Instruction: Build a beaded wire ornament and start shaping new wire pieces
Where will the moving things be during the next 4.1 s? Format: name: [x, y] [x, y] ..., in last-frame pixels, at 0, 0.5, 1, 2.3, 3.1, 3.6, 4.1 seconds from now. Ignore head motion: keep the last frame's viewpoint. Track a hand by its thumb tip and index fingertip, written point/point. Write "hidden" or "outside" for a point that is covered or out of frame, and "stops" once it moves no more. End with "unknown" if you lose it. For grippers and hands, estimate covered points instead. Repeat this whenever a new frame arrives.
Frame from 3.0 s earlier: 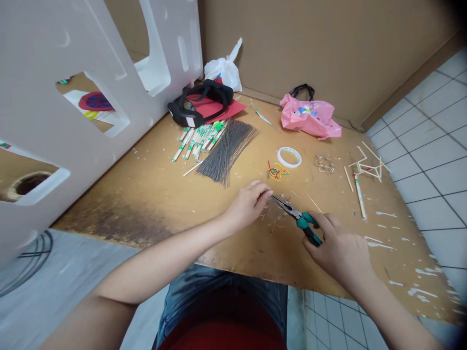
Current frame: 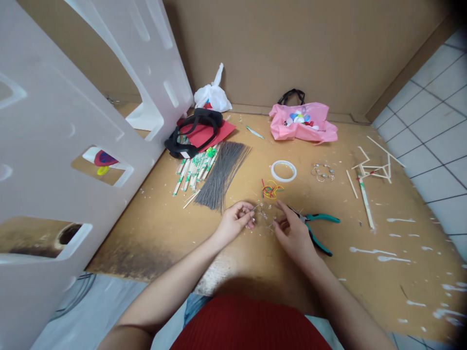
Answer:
beaded wire ornament with loops: [264, 216] [266, 216] [264, 220] [261, 226] [260, 227] [263, 222] [264, 220]
left hand: [257, 214]/[253, 212] [257, 214]/[253, 209] [259, 216]/[255, 208] [257, 220]/[250, 222] [257, 219]/[251, 221] [251, 217]/[255, 214] [256, 217]/[256, 213]
right hand: [277, 223]/[276, 203] [276, 222]/[279, 200] [276, 223]/[278, 206] [268, 230]/[264, 214] [268, 227]/[265, 213] [277, 221]/[274, 209] [269, 235]/[270, 209]

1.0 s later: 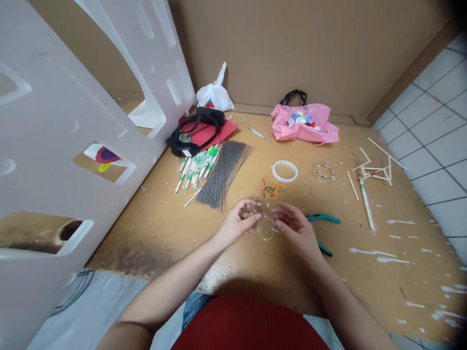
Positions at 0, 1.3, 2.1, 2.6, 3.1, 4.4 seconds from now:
left hand: [260, 215]/[257, 207] [258, 218]/[251, 220] [258, 218]/[252, 220] [253, 216]/[256, 213] [257, 216]/[257, 212] [270, 249]/[270, 216]
right hand: [277, 222]/[279, 205] [269, 229]/[266, 213] [269, 226]/[266, 212] [278, 220]/[275, 208] [270, 234]/[271, 208] [268, 231]/[269, 213]

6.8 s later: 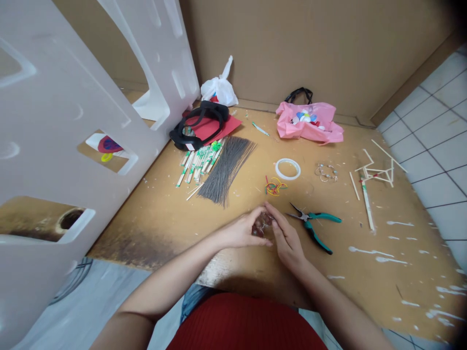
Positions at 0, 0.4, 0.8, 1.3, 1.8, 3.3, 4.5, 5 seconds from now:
small beaded wire ornament: [327, 173] [327, 173] [327, 173] [327, 173] [327, 173] [327, 173] [327, 173] [309, 180]
left hand: [272, 247]/[273, 216] [271, 235]/[270, 211] [272, 248]/[278, 223] [271, 241]/[271, 205] [267, 227]/[266, 221] [258, 215]/[252, 217] [252, 205]/[250, 207] [257, 219]/[261, 212]
right hand: [273, 223]/[266, 205] [274, 237]/[275, 199] [267, 243]/[265, 207] [273, 224]/[271, 208] [276, 216]/[275, 211] [284, 236]/[277, 208] unknown

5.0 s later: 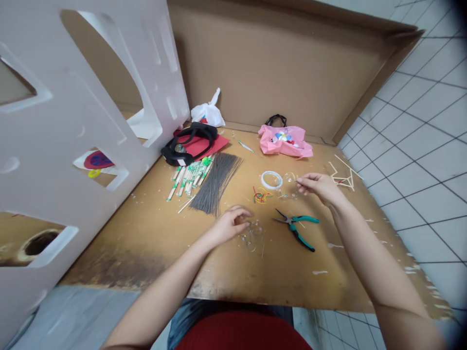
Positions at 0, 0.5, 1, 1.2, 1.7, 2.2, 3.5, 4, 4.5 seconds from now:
beaded wire ornament with loops: [252, 236] [254, 233] [250, 222] [250, 222] [252, 216] [254, 215] [259, 209] [255, 206] [252, 204]
small beaded wire ornament: [289, 186] [260, 202] [261, 200] [252, 211] [253, 207] [256, 209] [261, 203] [257, 201] [254, 200]
left hand: [248, 223]/[251, 217] [254, 222]/[251, 224] [250, 212]/[246, 215] [249, 210]/[244, 213] [244, 205]/[241, 210] [243, 207]/[246, 202] [239, 203]/[236, 200] [240, 203]/[239, 205] [235, 200]/[233, 201]
right hand: [296, 180]/[298, 183] [266, 197]/[266, 200] [270, 197]/[270, 199] [259, 208]/[260, 211] [260, 209]/[260, 204] [268, 205]/[267, 201] [275, 196]/[274, 193] [272, 199]/[272, 195] [272, 200]/[269, 195]

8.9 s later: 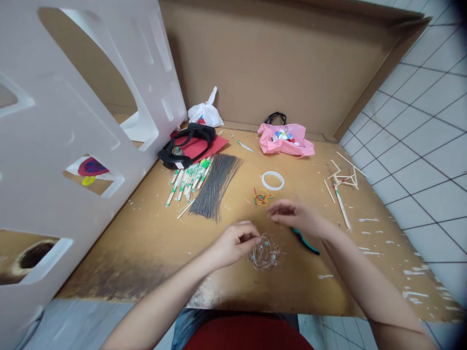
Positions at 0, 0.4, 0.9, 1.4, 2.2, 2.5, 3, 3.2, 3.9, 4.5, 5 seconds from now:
beaded wire ornament with loops: [264, 253] [264, 252] [264, 248] [257, 226] [251, 212] [251, 212] [252, 212] [252, 216] stops
small beaded wire ornament: [266, 251] [266, 250] [265, 246] [258, 224] [252, 208] [252, 208] [252, 208] [253, 211] stops
yellow twist tie: [263, 198] [264, 197] [272, 180] [276, 211] [251, 214] [249, 214] [252, 219] [251, 220] [252, 224] stops
left hand: [262, 239]/[258, 244] [261, 236]/[256, 240] [259, 233]/[255, 236] [251, 219]/[249, 223] [248, 221]/[252, 220] [249, 221]/[253, 220] [251, 223]/[255, 223] [250, 221]/[249, 219] [236, 219]/[242, 219] [244, 222]/[251, 218] [244, 222]/[253, 214]
right hand: [272, 216]/[268, 212] [270, 191]/[270, 192] [273, 178]/[270, 180] [268, 205]/[271, 206] [253, 218]/[252, 218] [253, 219]/[250, 217] [255, 218]/[255, 219] [255, 218]/[256, 220] [255, 216]/[256, 218] [249, 217]/[250, 220] [249, 216]/[248, 219]

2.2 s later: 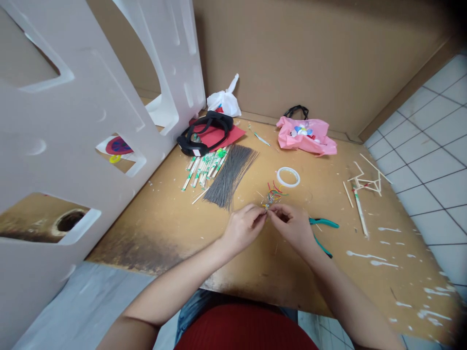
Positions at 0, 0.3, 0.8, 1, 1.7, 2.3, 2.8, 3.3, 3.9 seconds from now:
yellow twist tie: [267, 208] [266, 209] [268, 214] [267, 215] [267, 219] [266, 219] [265, 219] [267, 213] [265, 211]
left hand: [265, 215]/[267, 215] [265, 216]/[268, 214] [267, 217]/[271, 218] [266, 216]/[265, 213] [252, 212]/[258, 212] [259, 215]/[267, 213] [259, 216]/[269, 208] stops

